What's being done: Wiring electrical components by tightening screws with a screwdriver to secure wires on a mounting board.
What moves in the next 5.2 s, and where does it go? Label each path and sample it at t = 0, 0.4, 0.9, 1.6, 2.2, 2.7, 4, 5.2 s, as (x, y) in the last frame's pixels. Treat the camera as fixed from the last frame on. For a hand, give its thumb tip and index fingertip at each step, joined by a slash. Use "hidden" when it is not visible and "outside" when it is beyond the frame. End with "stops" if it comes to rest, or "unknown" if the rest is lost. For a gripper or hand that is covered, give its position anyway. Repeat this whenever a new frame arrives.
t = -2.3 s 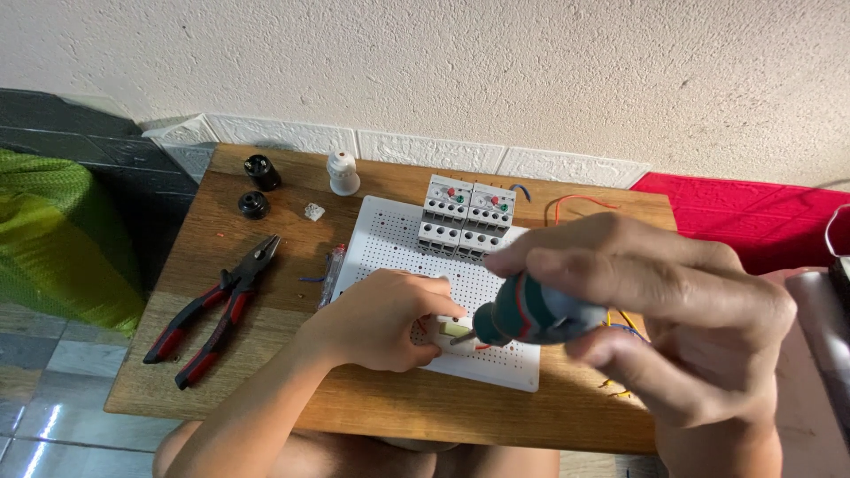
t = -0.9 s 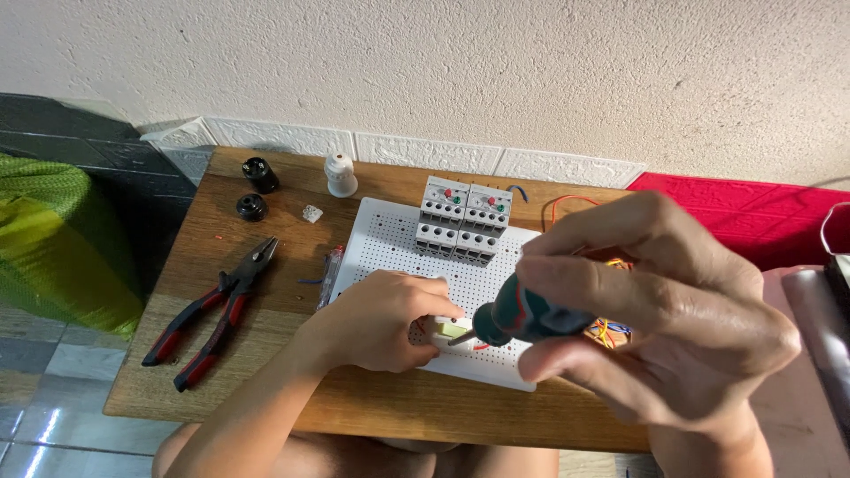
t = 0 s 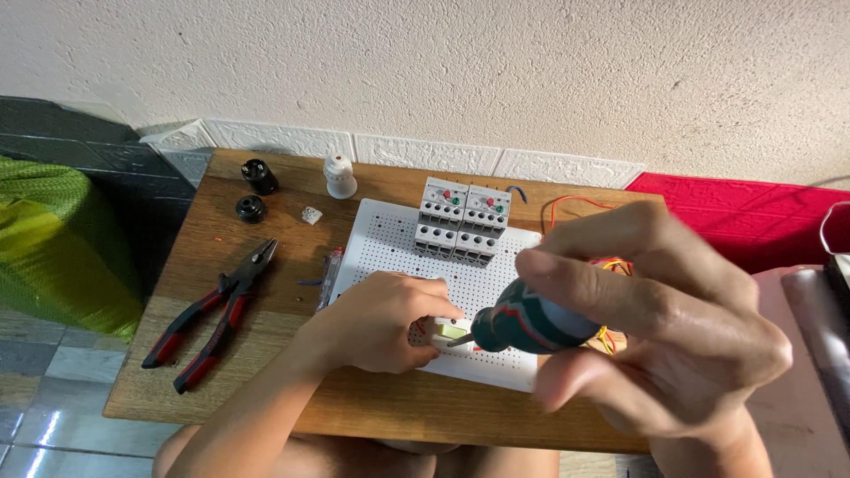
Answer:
green and red screwdriver: (510, 321) (512, 319) (506, 326) (508, 326) (507, 322) (549, 283) (534, 244) (558, 226)
left hand: (432, 349)/(459, 333) (431, 350)/(461, 331) (431, 349)/(454, 337) (429, 346)/(445, 343) (431, 345)/(439, 345) (429, 347)/(431, 345) (426, 351)/(435, 349) (431, 352)/(456, 329)
right hand: (541, 386)/(536, 263) (520, 384)/(543, 264) (546, 387)/(531, 275) (534, 385)/(521, 280) (545, 376)/(519, 271) (566, 303)/(581, 212) (541, 209)/(594, 126) (592, 171)/(634, 100)

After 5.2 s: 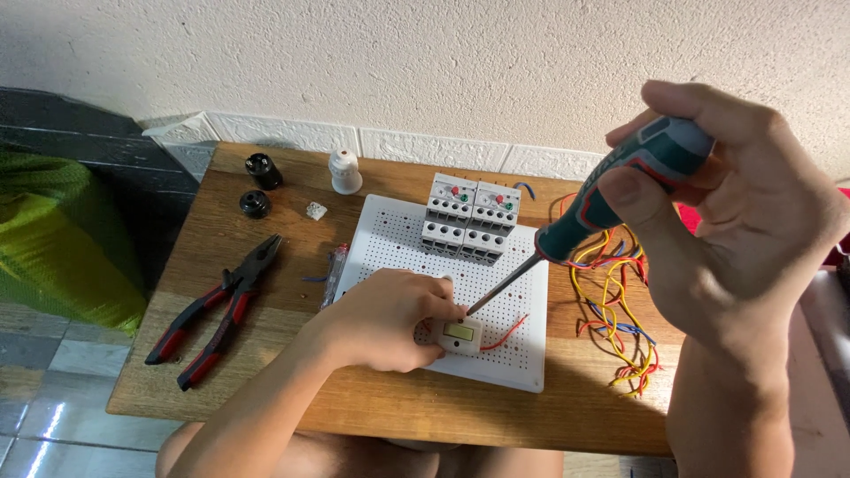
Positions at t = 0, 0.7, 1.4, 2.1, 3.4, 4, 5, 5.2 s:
green and red screwdriver: (574, 226) (558, 238) (551, 264) (545, 258) (537, 260) (543, 268) (532, 271) (527, 268)
left hand: (437, 351)/(462, 328) (437, 350)/(457, 339) (437, 350)/(466, 329) (434, 349)/(453, 342) (435, 347)/(449, 344) (435, 349)/(448, 344) (435, 348)/(437, 348) (434, 349)/(439, 345)
right hand: (611, 168)/(658, 95) (578, 189)/(629, 123) (600, 252)/(639, 140) (541, 258)/(609, 159) (546, 256)/(590, 169) (537, 310)/(594, 193) (540, 305)/(583, 190) (590, 267)/(571, 184)

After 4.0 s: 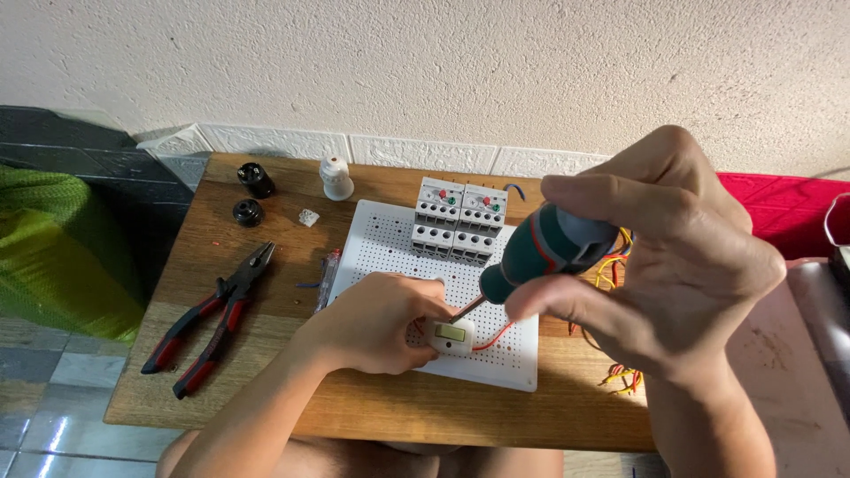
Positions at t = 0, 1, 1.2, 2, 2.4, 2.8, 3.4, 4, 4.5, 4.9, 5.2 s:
green and red screwdriver: (518, 267) (506, 270) (499, 267) (508, 266) (500, 281) (499, 265) (500, 266) (496, 262) (507, 248) (485, 271) (498, 263)
left hand: (427, 351)/(439, 346) (427, 350)/(429, 350) (427, 351)/(431, 347) (426, 349)/(430, 345) (427, 351)/(422, 345) (429, 351)/(433, 346) (430, 349)/(420, 350) (431, 353)/(426, 348) (430, 350)/(418, 345) (427, 350)/(421, 341) (427, 348)/(424, 349)
right hand: (513, 307)/(563, 192) (514, 303)/(552, 189) (558, 264)/(538, 184) (500, 286)/(555, 187) (541, 299)/(531, 219) (543, 265)/(536, 188) (524, 265)/(529, 192) (499, 267)/(519, 182) (472, 245)/(546, 177) (500, 272)/(515, 211) (498, 267)/(543, 186)

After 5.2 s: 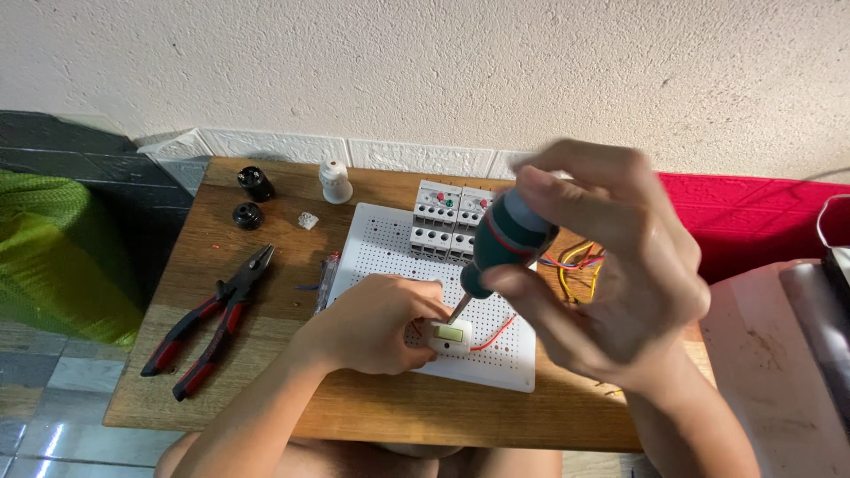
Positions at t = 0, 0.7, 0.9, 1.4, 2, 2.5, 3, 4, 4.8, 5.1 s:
green and red screwdriver: (491, 260) (488, 265) (503, 248) (500, 251) (502, 251) (499, 246) (491, 249) (492, 254) (500, 254) (505, 246)
left hand: (425, 348)/(421, 350) (423, 351)/(429, 346) (427, 351)/(443, 346) (426, 350)/(433, 346) (424, 349)/(432, 349) (424, 349)/(427, 349) (426, 352)/(435, 345) stops
right hand: (492, 264)/(534, 186) (528, 272)/(536, 203) (484, 262)/(553, 177) (507, 265)/(562, 176) (485, 263)/(554, 177) (492, 248)/(544, 168) (505, 238)/(537, 160) (522, 242)/(527, 168) (497, 279)/(536, 168) (521, 239)/(561, 136)

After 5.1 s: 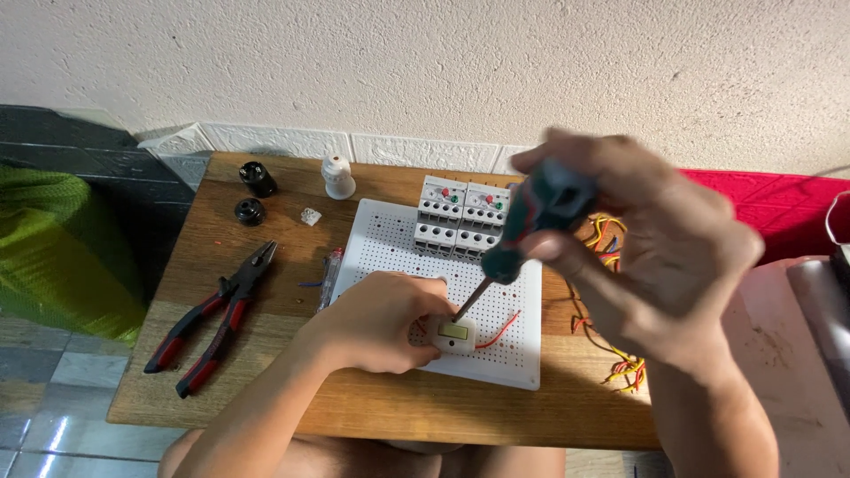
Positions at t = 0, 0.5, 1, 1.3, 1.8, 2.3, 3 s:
green and red screwdriver: (514, 246) (457, 259) (373, 214) (315, 217) (356, 252) (362, 258) (388, 279)
left hand: (431, 352)/(437, 342) (403, 344)/(440, 294) (378, 265)/(398, 212) (355, 257)/(375, 207) (382, 288)/(411, 256) (334, 281)/(416, 270) (420, 297)/(401, 216)
right hand: (530, 238)/(574, 131) (482, 249)/(538, 133) (440, 262)/(447, 225) (410, 326)/(414, 322) (415, 330)/(419, 320) (407, 329)/(391, 320) (421, 324)/(422, 320)

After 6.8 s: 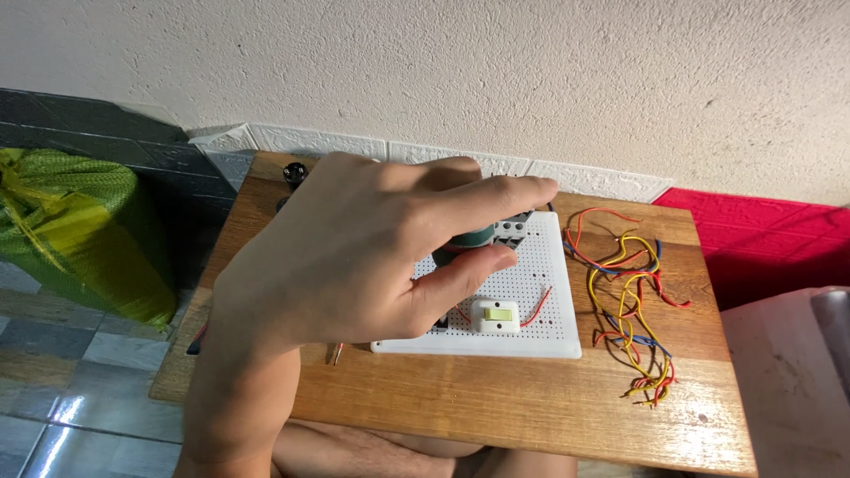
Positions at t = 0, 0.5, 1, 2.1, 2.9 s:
green and red screwdriver: (462, 242) (471, 242) (496, 231) (496, 210) (494, 242)
left hand: (506, 253)/(545, 189) (489, 261)/(573, 180) (527, 242)/(553, 201) (528, 222)/(566, 139) (539, 236)/(571, 172)

